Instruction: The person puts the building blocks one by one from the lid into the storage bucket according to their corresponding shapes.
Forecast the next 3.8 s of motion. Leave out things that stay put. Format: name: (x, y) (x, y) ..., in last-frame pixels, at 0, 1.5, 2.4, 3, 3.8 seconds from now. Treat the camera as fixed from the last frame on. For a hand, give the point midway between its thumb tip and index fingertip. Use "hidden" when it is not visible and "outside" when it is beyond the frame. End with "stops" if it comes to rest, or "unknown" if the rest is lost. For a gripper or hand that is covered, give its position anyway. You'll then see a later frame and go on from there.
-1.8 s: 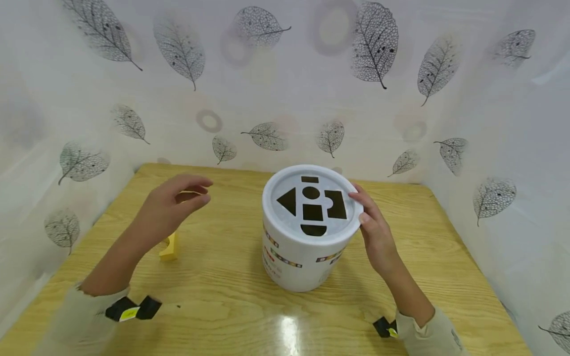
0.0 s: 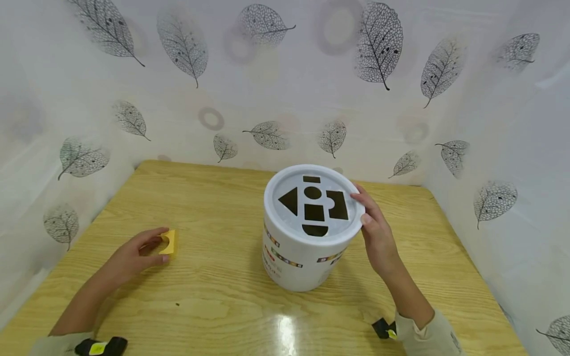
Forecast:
yellow arch block: (169, 243) (238, 199) (322, 194) (340, 199) (343, 199)
left hand: (168, 242) (236, 199) (319, 192) (338, 196) (341, 198)

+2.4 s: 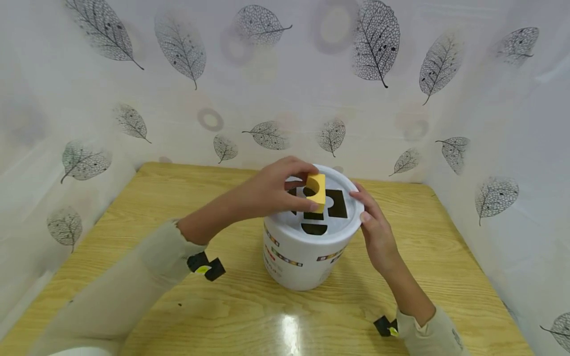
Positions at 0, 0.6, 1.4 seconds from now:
yellow arch block: (319, 193) (337, 198) (341, 198)
left hand: (317, 191) (336, 195) (340, 197)

